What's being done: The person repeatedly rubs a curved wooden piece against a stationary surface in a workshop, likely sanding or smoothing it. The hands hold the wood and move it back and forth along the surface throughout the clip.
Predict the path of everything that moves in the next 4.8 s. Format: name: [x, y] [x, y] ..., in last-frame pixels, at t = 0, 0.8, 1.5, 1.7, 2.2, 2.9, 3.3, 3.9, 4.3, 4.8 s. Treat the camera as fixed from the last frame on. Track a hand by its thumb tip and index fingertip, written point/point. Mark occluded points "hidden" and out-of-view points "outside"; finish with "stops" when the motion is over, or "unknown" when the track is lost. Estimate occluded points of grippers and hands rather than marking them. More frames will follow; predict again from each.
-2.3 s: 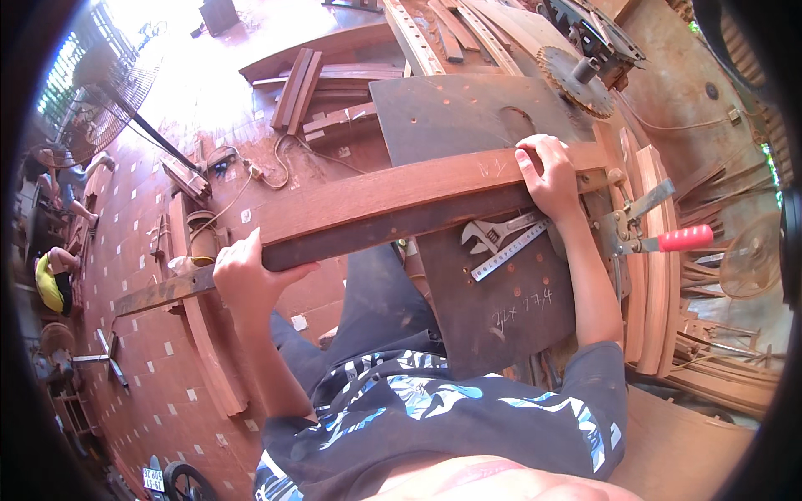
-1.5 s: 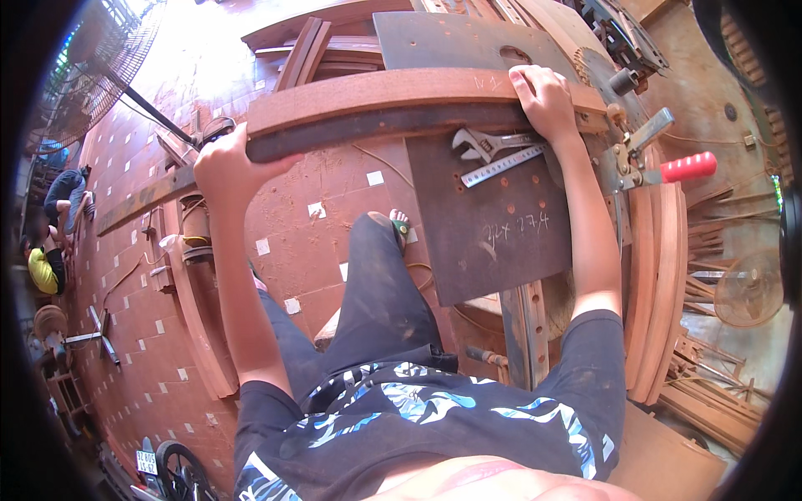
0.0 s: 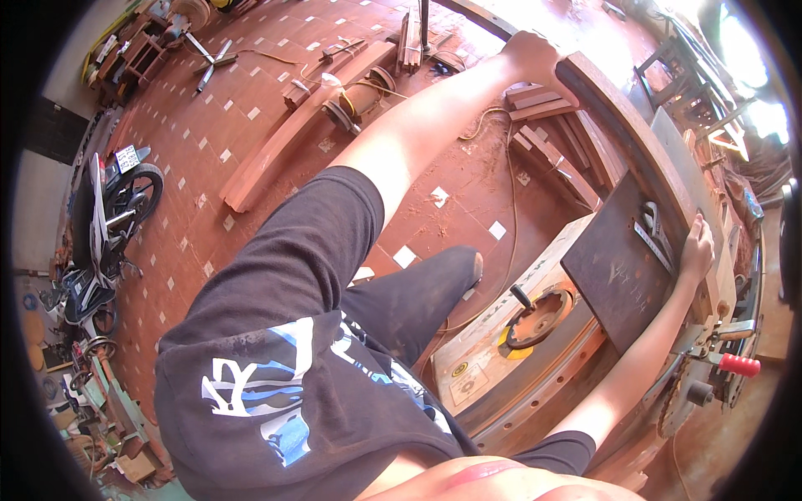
curved wooden beam: [658, 157] [627, 146] [569, 149] [567, 142] [574, 146] [596, 126] hidden hidden hidden [645, 95]
sliding metal saw table with fence: [649, 225] [629, 235] [584, 241] [593, 222] [596, 220] [611, 204] [618, 190] [627, 178] [629, 162] [649, 149]
left hand: [571, 112]/[568, 50] [517, 103]/[495, 54] [445, 111]/[431, 57] [432, 112]/[429, 52] [428, 111]/[426, 49] [454, 83]/[464, 43] [506, 42]/[500, 31] [541, 18]/[529, 9] [539, 19]/[520, 6] [540, 43]/[529, 14]
right hand: [700, 217]/[702, 220] [698, 230]/[698, 232] [685, 255]/[685, 254] [680, 254]/[679, 252] [679, 248]/[680, 245] [686, 217]/[686, 219] [694, 164]/[693, 169] [698, 125]/[698, 134] [694, 114]/[694, 125] [693, 142]/[694, 148]

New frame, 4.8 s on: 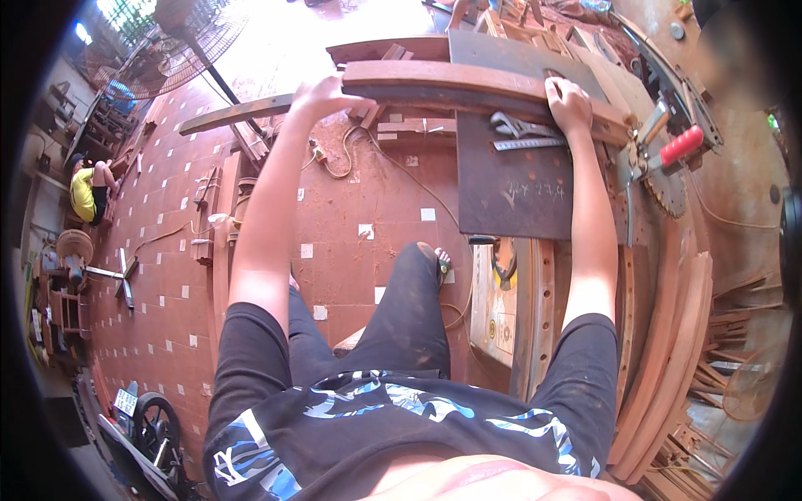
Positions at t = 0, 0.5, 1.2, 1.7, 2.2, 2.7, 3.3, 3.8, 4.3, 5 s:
curved wooden beam: [486, 80] [492, 145] [496, 236] [491, 242] [486, 246] [496, 200] [499, 109] [500, 98] [436, 93] [507, 116]
sliding metal saw table with fence: [516, 128] [529, 196] [526, 286] [530, 287] [517, 294] [522, 252] [527, 164] [526, 159] [523, 169] [530, 177]
left hand: [373, 110]/[340, 75] [373, 188]/[334, 158] [367, 283]/[317, 247] [367, 292]/[317, 232] [363, 297]/[327, 238] [366, 246]/[327, 187] [371, 140]/[327, 127] [373, 122]/[335, 108] [369, 114]/[341, 91] [375, 145]/[336, 126]
right hand: [549, 82]/[551, 81] [572, 148]/[572, 143] [581, 236]/[585, 220] [558, 267]/[582, 221] [563, 268]/[582, 229] [565, 220]/[570, 191] [551, 112]/[553, 106] [557, 101]/[557, 96] [561, 95]/[560, 88] [564, 121]/[564, 111]

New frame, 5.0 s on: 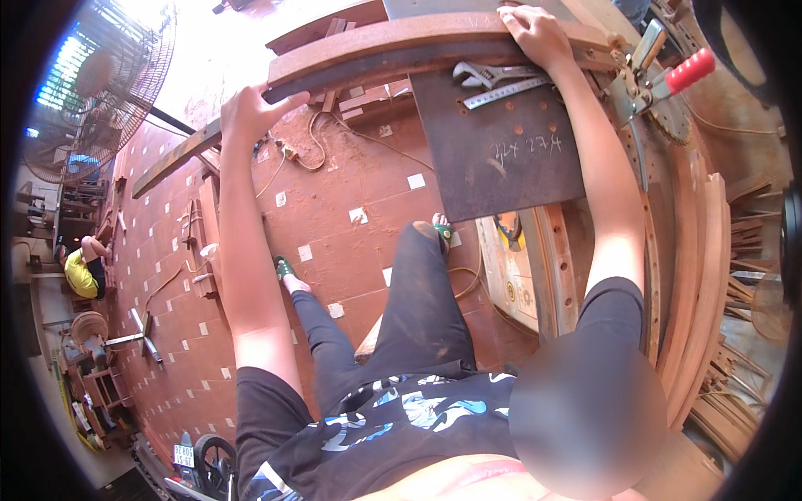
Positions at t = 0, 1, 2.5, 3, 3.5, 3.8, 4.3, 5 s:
curved wooden beam: [439, 26] [411, 82] [385, 59] [384, 10] outside outside outside [398, 13]
sliding metal saw table with fence: [489, 81] [477, 122] [444, 85] [442, 45] [431, 26] [422, 16] [431, 13] [447, 45]
left hand: [308, 101]/[268, 100] [300, 177]/[254, 151] [293, 143]/[249, 127] [291, 77]/[251, 76] [291, 44]/[258, 44] [290, 35]/[263, 40] [295, 37]/[273, 44] [294, 79]/[260, 91]
right hand: [505, 15]/[502, 9] [523, 58]/[516, 48] [489, 36]/[493, 26] outside outside outside outside [457, 1]/outside

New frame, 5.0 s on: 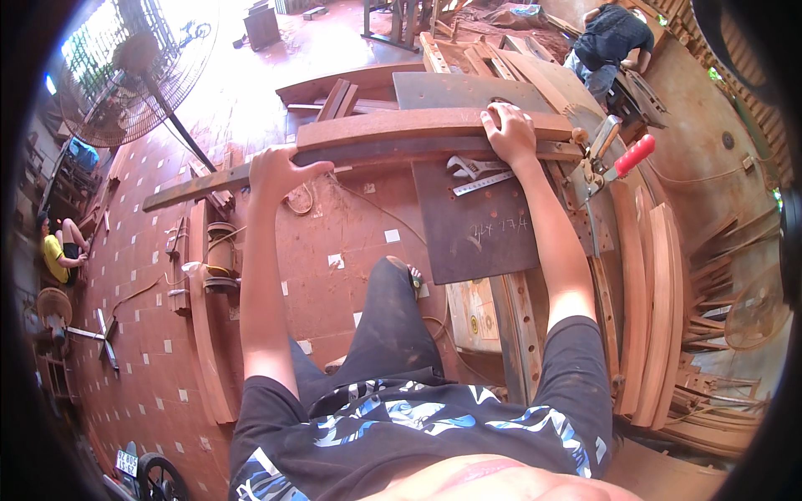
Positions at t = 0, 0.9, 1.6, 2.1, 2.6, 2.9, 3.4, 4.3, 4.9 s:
curved wooden beam: [434, 121] [452, 191] [456, 191] [456, 182] [454, 171] [449, 168] [454, 160] [460, 161] [453, 163]
sliding metal saw table with fence: [470, 163] [489, 229] [489, 228] [494, 227] [492, 220] [493, 217] [493, 210] stops
left hand: [331, 169]/[292, 166] [337, 252]/[285, 247] [337, 255]/[285, 246] [337, 242]/[284, 238] [334, 228]/[284, 211] [338, 226]/[289, 192] [334, 211]/[283, 179] [332, 206]/[284, 171] [335, 213]/[284, 188]
right hand: [485, 115]/[492, 108] [521, 173]/[525, 173] [512, 203]/[521, 169] [504, 225]/[516, 161] [503, 212]/[510, 152] [505, 210]/[511, 150] [501, 201]/[512, 143] [499, 169]/[507, 137] [503, 164]/[511, 142]

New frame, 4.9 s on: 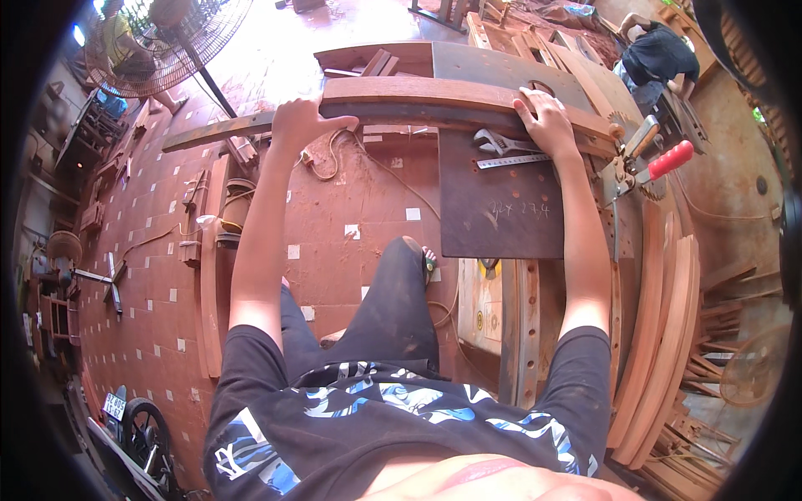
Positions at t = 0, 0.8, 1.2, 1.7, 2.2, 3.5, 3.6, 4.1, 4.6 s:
curved wooden beam: [467, 94] [459, 106] [458, 109] [455, 110] [456, 108] [469, 91] [471, 87] [476, 83] [477, 84]
left hand: [355, 126]/[313, 105] [350, 147]/[312, 120] [350, 153]/[310, 124] [351, 157]/[318, 126] [351, 155]/[318, 132] [351, 117]/[310, 99] [348, 113]/[309, 94] [345, 105]/[308, 86] [352, 106]/[317, 88]
right hand: [514, 101]/[525, 89] [515, 121]/[526, 102] [517, 125]/[527, 103] [518, 128]/[527, 104] [526, 126]/[531, 102] [519, 105]/[529, 85] [519, 101]/[530, 82] [521, 96]/[531, 86] [510, 94]/[525, 74]

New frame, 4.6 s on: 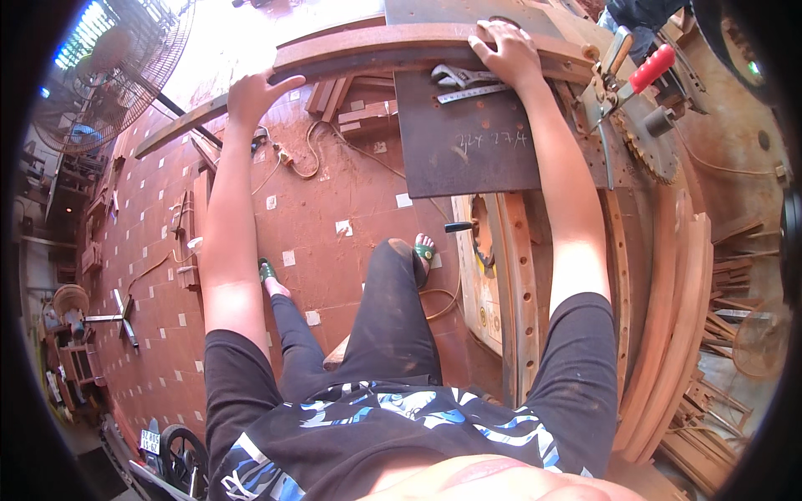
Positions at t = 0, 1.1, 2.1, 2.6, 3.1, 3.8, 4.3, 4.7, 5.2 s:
curved wooden beam: [432, 35] [391, 69] [389, 117] [389, 78] [421, 21] outside [389, 7] [403, 27] [405, 72]
sliding metal saw table with fence: [466, 83] [448, 111] [445, 149] [446, 123] [449, 84] [432, 41] [439, 41] [449, 70] [462, 116]
left hand: [305, 81]/[270, 73] [281, 138]/[244, 130] [283, 194]/[242, 160] [287, 147]/[249, 125] [285, 77]/[253, 69] [304, 40]/[275, 38] [308, 47]/[276, 43] [309, 78]/[274, 71] [298, 139]/[256, 127]
right hand: [471, 40]/[484, 19] [467, 61]/[483, 50] [501, 98]/[508, 88] [488, 65]/[497, 63] [464, 12]/[471, 12] outside outside/[461, 3] [472, 20]/[478, 24] [495, 63]/[501, 62]

